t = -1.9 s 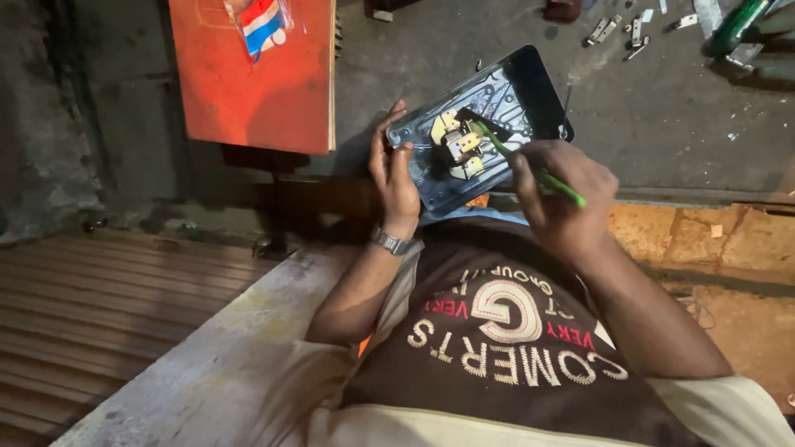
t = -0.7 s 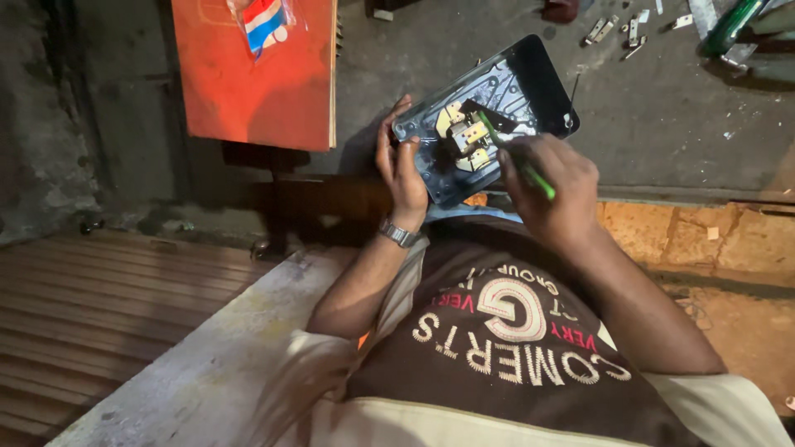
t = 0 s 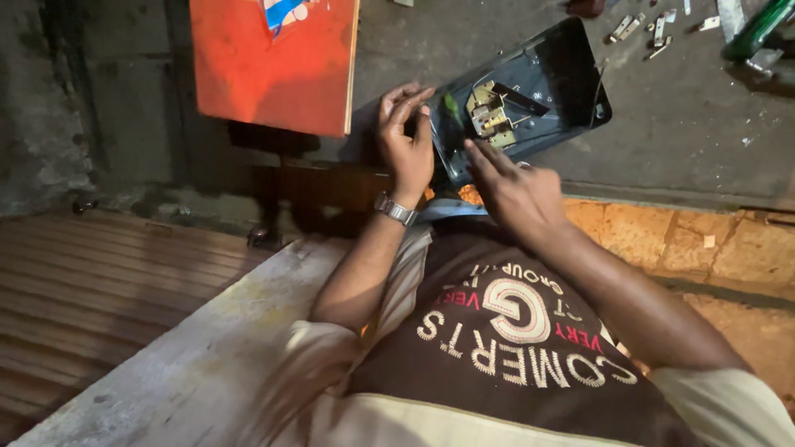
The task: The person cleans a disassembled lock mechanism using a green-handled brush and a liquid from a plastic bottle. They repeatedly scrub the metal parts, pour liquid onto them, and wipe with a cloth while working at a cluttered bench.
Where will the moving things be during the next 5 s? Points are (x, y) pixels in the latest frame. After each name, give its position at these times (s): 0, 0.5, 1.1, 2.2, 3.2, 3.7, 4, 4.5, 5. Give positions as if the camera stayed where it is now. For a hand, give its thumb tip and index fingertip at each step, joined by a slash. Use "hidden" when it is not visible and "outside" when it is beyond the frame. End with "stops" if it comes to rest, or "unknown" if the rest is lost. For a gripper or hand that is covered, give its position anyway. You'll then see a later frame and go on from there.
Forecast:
dark metal case with brass mechanism: (515, 102) (535, 113) (551, 131) (542, 122) stops
green toothbrush: (470, 134) (595, 162) hidden outside outside outside outside outside outside
small metal clip: hidden hidden hidden hidden hidden (588, 20) outside outside outside
left hand: (423, 108)/(430, 90) (441, 109)/(449, 95) (459, 122)/(469, 110) (621, 132)/(617, 128) (608, 126)/(615, 114) (594, 28)/(599, 18) (571, 3)/outside (558, 21)/(548, 19) (511, 73)/(485, 104)
right hand: (481, 177)/(473, 142) (605, 185)/(612, 178) (558, 218)/(556, 216) (783, 162)/(794, 136) (760, 172)/(776, 144) (765, 165)/(776, 142) (761, 164)/(771, 141) (777, 161)/(779, 138) (793, 167)/outside

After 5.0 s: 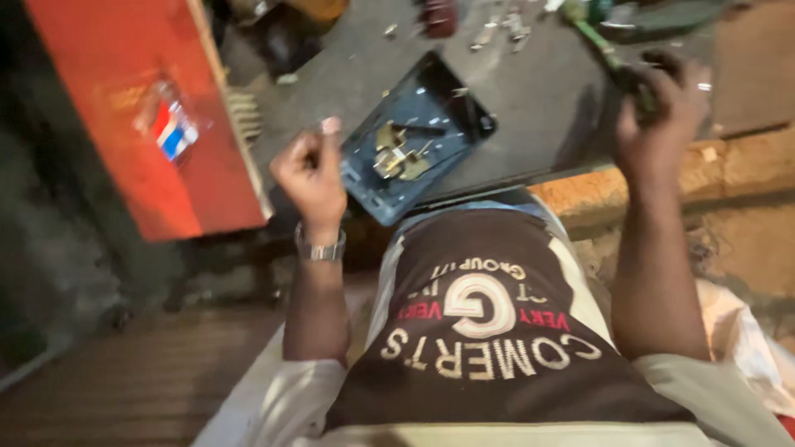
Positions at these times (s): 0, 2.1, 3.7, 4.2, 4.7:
green toothbrush: (609, 56) (641, 64) stops
right hand: (638, 103)/(636, 79) outside outside unknown

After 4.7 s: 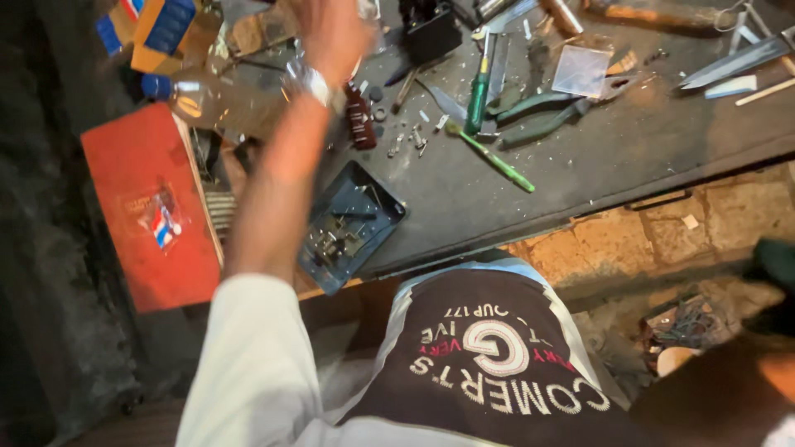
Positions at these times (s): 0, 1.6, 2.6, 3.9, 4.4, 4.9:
dark metal case with brass mechanism: (345, 227) (345, 227) (345, 227) (345, 227) (345, 227) (365, 214)
dark green cloth: (773, 279) (619, 225) (637, 250) (325, 302) (288, 262) (316, 262)
right hand: (788, 280)/(779, 256) (695, 233)/(693, 235) (793, 335)/outside (352, 290)/(353, 281) (334, 290)/(333, 271) (389, 162)/(379, 144)

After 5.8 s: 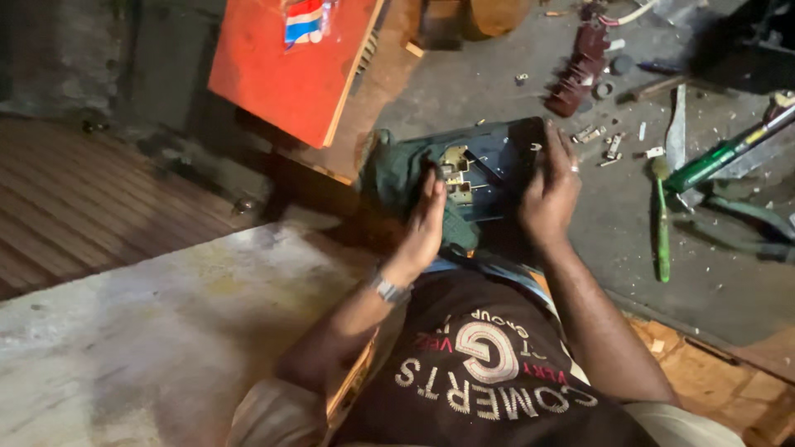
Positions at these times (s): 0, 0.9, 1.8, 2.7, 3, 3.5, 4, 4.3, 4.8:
dark metal case with brass mechanism: (478, 174) (481, 173) (481, 171) (483, 164) (489, 164) (479, 154) (477, 151) (481, 165) (481, 171)
dark green cloth: (412, 184) (402, 178) (406, 176) (406, 169) (405, 162) (405, 204) (422, 147) (431, 157) (426, 160)
left hand: (439, 182)/(436, 162) (454, 191)/(440, 158) (437, 159)/(449, 153) (457, 179)/(441, 165) (456, 177)/(449, 157) (391, 195)/(399, 181) (403, 128)/(406, 110) (425, 113)/(420, 114) (427, 111)/(423, 114)
right hand: (543, 157)/(549, 125) (556, 152)/(562, 123) (555, 156)/(562, 129) (557, 163)/(569, 134) (560, 165)/(572, 136) (423, 253)/(430, 209) (394, 194)/(432, 147) (400, 186)/(420, 159) (383, 155)/(432, 117)

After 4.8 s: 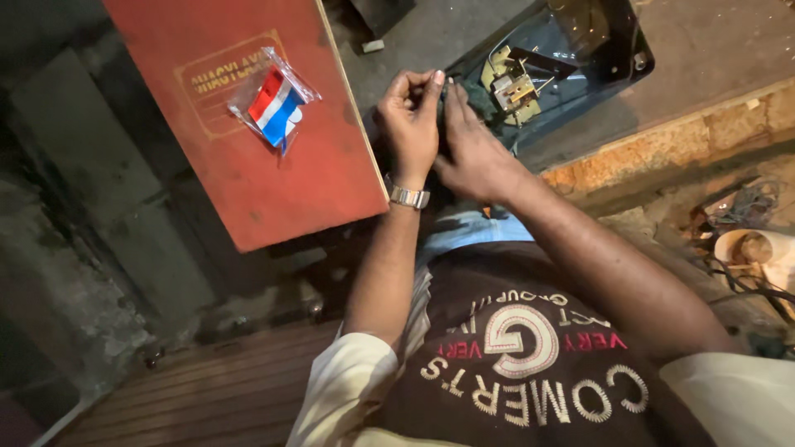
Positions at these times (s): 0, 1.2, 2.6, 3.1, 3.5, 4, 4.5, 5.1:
dark green cloth: (478, 118) (565, 145) (473, 128) (477, 135) (482, 143) (481, 157) (478, 160) (659, 169)
left hand: (439, 74)/(436, 81) (433, 74)/(428, 83) (431, 67)/(423, 75) (433, 57)/(424, 66) (438, 60)/(437, 59) (433, 70)/(432, 67) (431, 74)/(430, 72) (536, 134)/(532, 112)
right hand: (431, 154)/(450, 75) (574, 171)/(591, 130) (439, 157)/(453, 87) (446, 167)/(460, 144) (471, 180)/(464, 123) (486, 188)/(477, 163) (481, 206)/(461, 152) (735, 191)/(747, 184)

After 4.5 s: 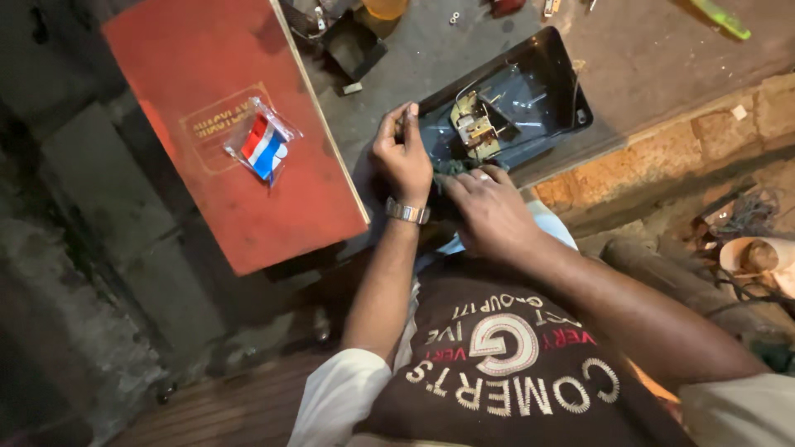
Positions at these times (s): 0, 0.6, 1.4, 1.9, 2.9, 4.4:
dark metal case with brass mechanism: (499, 109) (507, 109) (508, 109) (518, 96) (499, 107) (497, 110)
dark green cloth: (457, 181) (622, 182) (601, 132) (540, 129) (513, 146) (571, 88)
left hand: (411, 109)/(411, 107) (507, 156)/(500, 137) (490, 138)/(502, 90) (450, 116)/(443, 82) (419, 133)/(408, 104) (533, 150)/(532, 113)
right hand: (463, 223)/(441, 175) (690, 198)/(699, 192) (611, 153)/(610, 144) (519, 184)/(492, 140) (501, 194)/(478, 166) (583, 134)/(554, 116)

